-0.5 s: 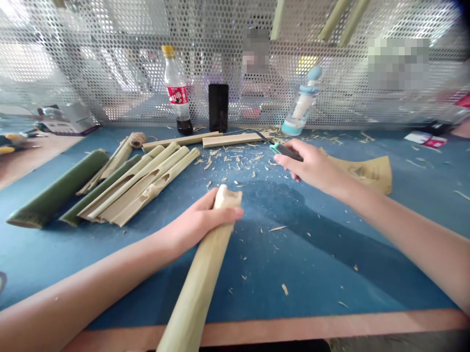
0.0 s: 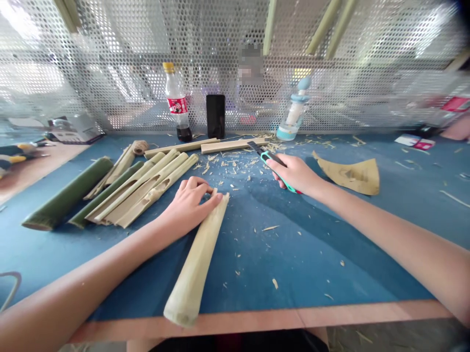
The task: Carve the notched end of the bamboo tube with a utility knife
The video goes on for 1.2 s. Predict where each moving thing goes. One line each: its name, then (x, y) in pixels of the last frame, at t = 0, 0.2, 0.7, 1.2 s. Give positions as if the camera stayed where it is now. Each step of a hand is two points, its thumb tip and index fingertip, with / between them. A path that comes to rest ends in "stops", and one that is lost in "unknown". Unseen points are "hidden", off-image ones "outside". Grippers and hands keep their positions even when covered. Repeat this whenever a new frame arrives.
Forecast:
pale notched bamboo tube: (201, 250) (200, 250) (204, 255) (229, 237)
left hand: (222, 194)/(214, 196) (220, 197)/(215, 188) (175, 312)/(208, 282) (269, 302)/(248, 309)

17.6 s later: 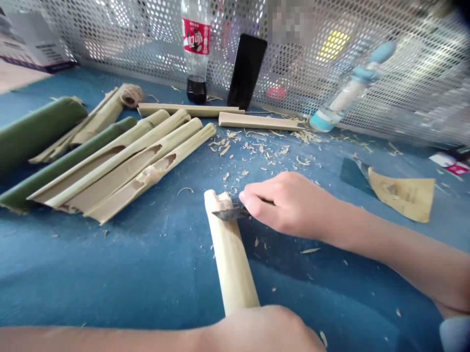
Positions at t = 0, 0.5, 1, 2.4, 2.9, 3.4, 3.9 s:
pale notched bamboo tube: hidden hidden hidden (239, 260) (241, 254) (238, 250) (232, 245)
green and black utility knife: (256, 206) (249, 208) (269, 164) (236, 199) (230, 193) (223, 185) (215, 176)
right hand: (245, 196)/(261, 213) (231, 201)/(239, 209) (255, 153)/(268, 176) (230, 189)/(235, 196) (228, 181)/(232, 189) (221, 172)/(228, 182) (209, 165)/(222, 179)

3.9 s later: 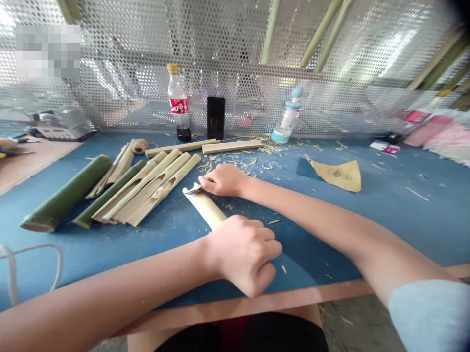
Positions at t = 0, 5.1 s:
pale notched bamboo tube: (216, 218) (219, 231)
green and black utility knife: (204, 187) (281, 166)
tan sandpaper sheet: (336, 174) (221, 178)
left hand: (268, 266)/(259, 263) (253, 287)/(230, 295)
right hand: (199, 179)/(210, 188) (211, 199)/(205, 202)

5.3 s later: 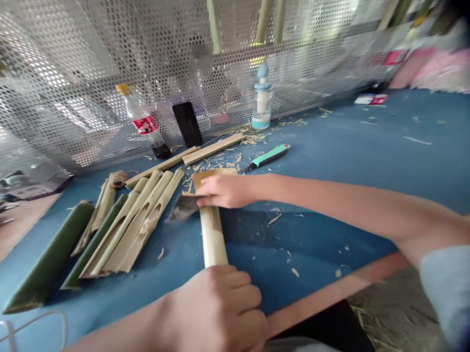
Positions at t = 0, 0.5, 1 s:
pale notched bamboo tube: (215, 252) (194, 283) (188, 286)
tan sandpaper sheet: (202, 188) (262, 230) hidden
left hand: (267, 333)/(246, 342) (266, 334)/outside (271, 335)/(256, 345)
right hand: (203, 199)/(204, 203) (283, 260)/(254, 263) unknown

